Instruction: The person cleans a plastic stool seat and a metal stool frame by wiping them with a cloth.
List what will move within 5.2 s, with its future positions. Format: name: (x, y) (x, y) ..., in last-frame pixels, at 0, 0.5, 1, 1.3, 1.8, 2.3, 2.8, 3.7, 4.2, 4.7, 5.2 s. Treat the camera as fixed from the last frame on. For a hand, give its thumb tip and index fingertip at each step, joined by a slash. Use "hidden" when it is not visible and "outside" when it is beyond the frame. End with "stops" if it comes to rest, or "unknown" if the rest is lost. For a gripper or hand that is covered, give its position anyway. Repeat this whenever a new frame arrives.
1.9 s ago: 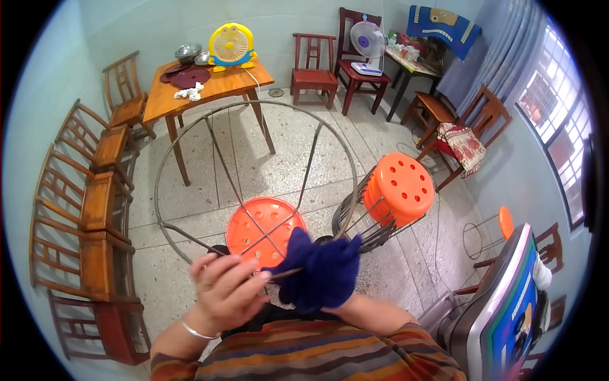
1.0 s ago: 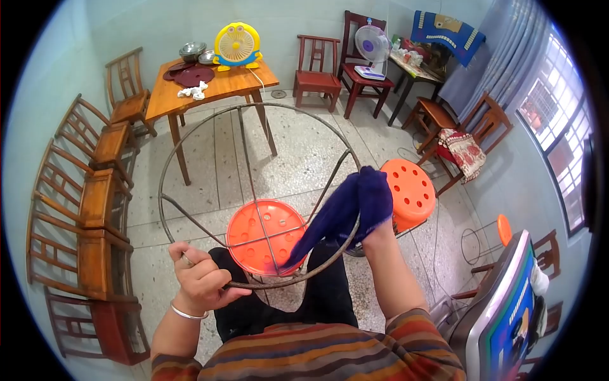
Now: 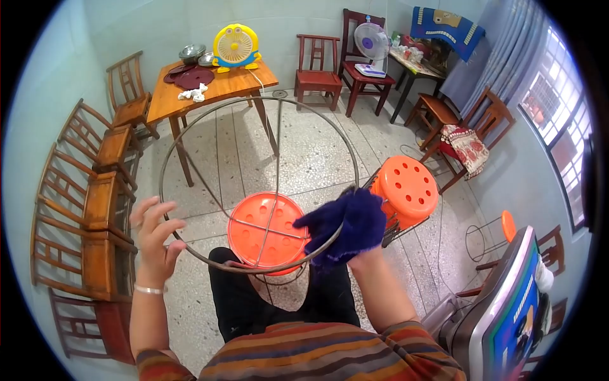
dark blue cloth: (346, 227) (326, 276) (337, 235) (350, 210) (338, 254) (346, 232) (350, 222) (330, 268) (309, 285) (358, 238) (303, 251)
left hand: (194, 245)/(177, 227) (260, 292)/(222, 287) (247, 300)/(209, 297) (244, 303)/(205, 297) (255, 301)/(217, 294) (239, 299)/(204, 288) (277, 287)/(237, 287) (269, 296)/(246, 289) (282, 278)/(257, 284) (277, 285)/(244, 288) (277, 284)/(244, 286)
right hand: (353, 202)/(348, 212) (309, 261)/(314, 255) (353, 212)/(348, 201) (352, 183)/(348, 188) (302, 269)/(306, 261) (346, 219)/(338, 219) (345, 204)/(343, 206) (302, 271)/(302, 268) (275, 294)/(277, 275) (323, 233)/(334, 220) (302, 249)/(296, 251)

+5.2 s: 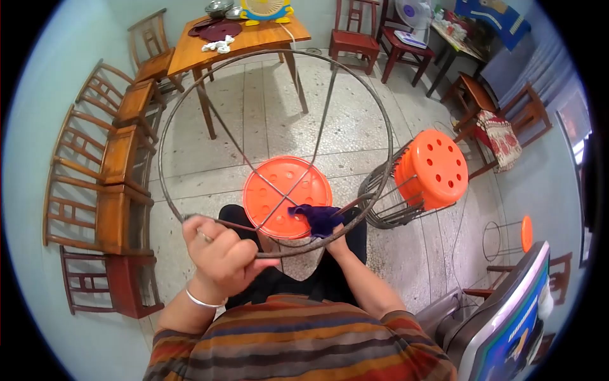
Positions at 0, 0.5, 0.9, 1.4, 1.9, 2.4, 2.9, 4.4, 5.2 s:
orange plastic stool with metal wire frame: (286, 191) (271, 192) (283, 190) (261, 195) (272, 188) (272, 192) (284, 189) (283, 197) (278, 189)
dark blue cloth: (320, 218) (327, 220) (321, 217) (356, 210) (326, 242) (335, 228) (315, 218) (330, 237) (331, 199)
left hand: (280, 258)/(242, 256) (271, 257)/(237, 253) (160, 199)/(167, 157) (257, 262)/(218, 253) (281, 266)/(241, 266) (304, 257)/(277, 253) (204, 259)/(195, 233) (320, 264)/(303, 241) (246, 251)/(219, 228)
right hand: (319, 216)/(312, 216) (306, 224)/(313, 223) (321, 215)/(320, 216) (334, 197)/(335, 198) (305, 245)/(303, 231) (314, 239)/(330, 202) (308, 222)/(309, 221) (296, 249)/(298, 246) (333, 198)/(332, 194)

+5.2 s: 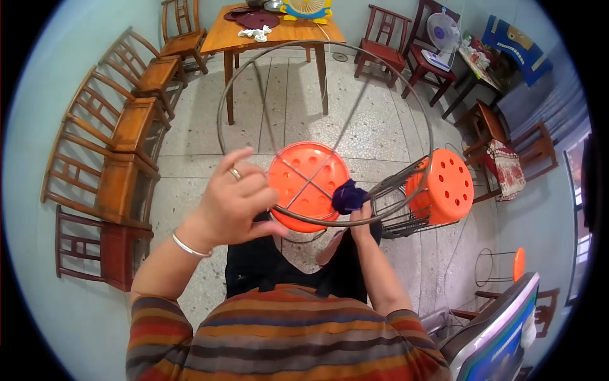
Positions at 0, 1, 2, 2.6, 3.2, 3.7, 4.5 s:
orange plastic stool with metal wire frame: (309, 177) (295, 155) (311, 166) (307, 178) (315, 180) (277, 174) (300, 177)
dark blue cloth: (349, 197) (314, 179) (385, 180) (342, 207) (374, 241) (325, 192) (363, 210)
left hand: (289, 226)/(260, 202) (348, 218)/(343, 207) (311, 209)/(288, 192) (321, 220)/(302, 215) (260, 177)/(276, 166) (281, 218)/(248, 198) (340, 243)/(329, 221)
right hand: (351, 197)/(350, 192) (313, 233)/(313, 206) (392, 177)/(383, 179) (352, 208)/(353, 199) (347, 230)/(354, 230) (294, 207)/(296, 190) (360, 214)/(354, 198)

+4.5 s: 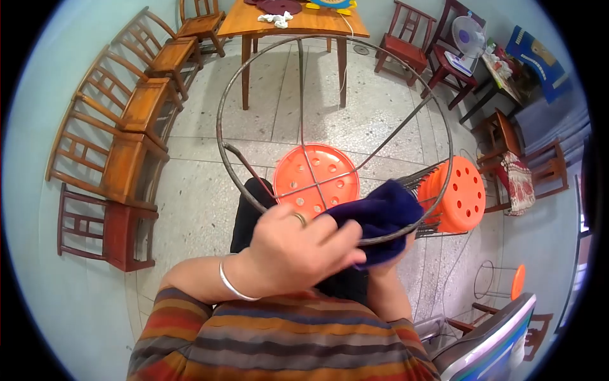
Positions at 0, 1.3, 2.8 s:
orange plastic stool with metal wire frame: (316, 178) (324, 183) (332, 139)
dark blue cloth: (379, 219) (317, 232) (470, 177)
left hand: (352, 255)/(344, 231) (291, 219)/(295, 220) (300, 56)/(300, 46)
right hand: (376, 224)/(370, 205) (302, 229)/(303, 224) (471, 165)/(486, 141)

